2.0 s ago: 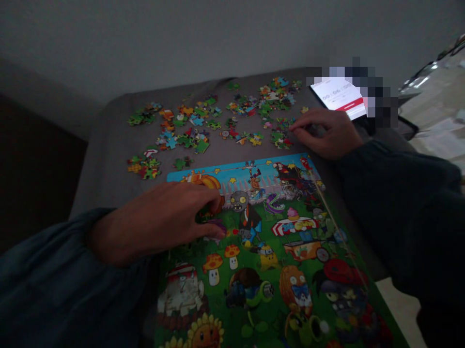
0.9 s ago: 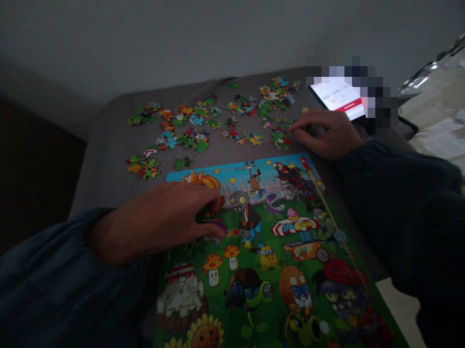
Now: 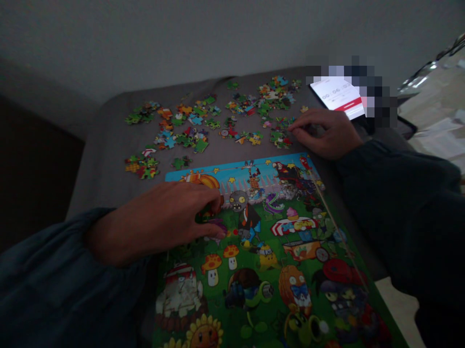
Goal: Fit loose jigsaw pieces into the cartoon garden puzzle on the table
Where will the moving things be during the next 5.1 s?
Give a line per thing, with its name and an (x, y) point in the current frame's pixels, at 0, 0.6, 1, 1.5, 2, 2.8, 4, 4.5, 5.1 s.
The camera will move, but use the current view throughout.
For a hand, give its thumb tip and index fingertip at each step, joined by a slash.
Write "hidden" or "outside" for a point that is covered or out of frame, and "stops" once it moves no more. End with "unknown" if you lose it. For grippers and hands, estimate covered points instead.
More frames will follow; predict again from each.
left hand: (222, 233)/(210, 218) (212, 235)/(189, 221) (186, 253)/(177, 234) (180, 250)/(178, 233) (179, 249)/(180, 232) (182, 249)/(184, 231) (180, 263)/(176, 237) (179, 260)/(179, 236) (200, 225)/(181, 222)

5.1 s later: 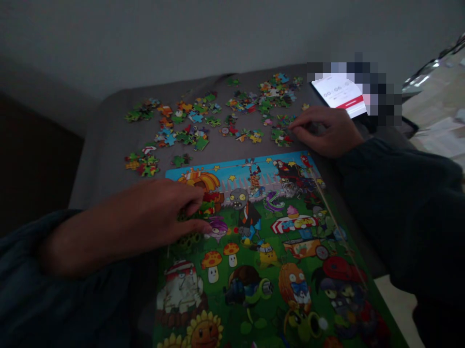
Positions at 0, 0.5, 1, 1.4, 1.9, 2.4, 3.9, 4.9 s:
left hand: (200, 222)/(181, 220) (210, 226)/(186, 221) (209, 228)/(186, 222) (208, 228)/(185, 224) (208, 228)/(185, 223) (210, 227)/(187, 223) (210, 220)/(187, 221) (210, 221)/(188, 221)

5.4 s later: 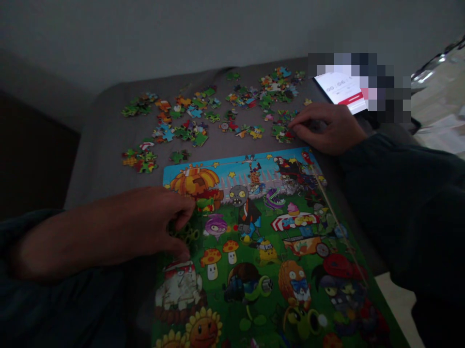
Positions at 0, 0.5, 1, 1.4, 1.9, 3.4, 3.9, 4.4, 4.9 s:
left hand: (178, 250)/(169, 233) (166, 263)/(173, 231) (166, 254)/(172, 230) (169, 254)/(173, 230) (188, 224)/(168, 220) (165, 248)/(178, 233) (164, 250)/(177, 234) (158, 252)/(171, 233) (212, 205)/(245, 195)

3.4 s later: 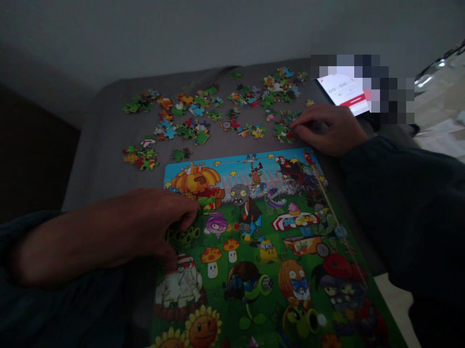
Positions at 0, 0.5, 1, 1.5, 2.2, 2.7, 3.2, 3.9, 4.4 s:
left hand: (165, 246)/(178, 230) (164, 248)/(178, 232) (159, 249)/(172, 231) (214, 203)/(247, 194) (212, 207)/(249, 198) stops

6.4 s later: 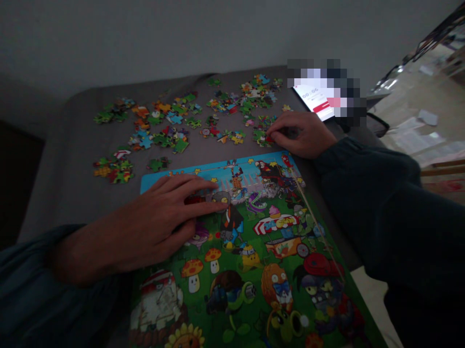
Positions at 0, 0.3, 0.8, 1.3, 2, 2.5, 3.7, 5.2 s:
left hand: (193, 217)/(230, 209) (193, 217)/(229, 208) (192, 217)/(229, 209) (192, 217)/(230, 209) (195, 215)/(231, 203) (194, 215)/(230, 206) (194, 218)/(228, 203) (192, 133)/(187, 120)

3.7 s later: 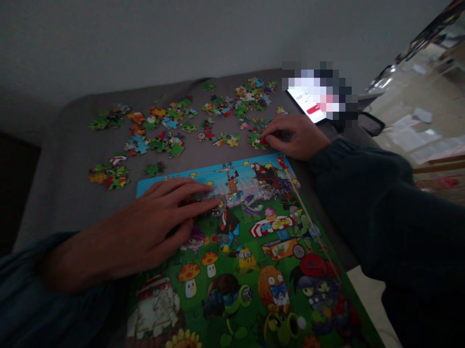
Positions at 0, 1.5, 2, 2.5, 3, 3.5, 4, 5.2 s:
green patterned jigsaw piece: hidden hidden (166, 122) (161, 166) (153, 234) (154, 212) (149, 219) (158, 242)
left hand: (190, 222)/(224, 206) (187, 137)/(183, 124) (177, 126)/(168, 126) unknown
right hand: (264, 139)/(261, 142) (261, 142)/(255, 147) (261, 143)/(254, 148) (264, 145)/(258, 149) (265, 148)/(259, 150) stops

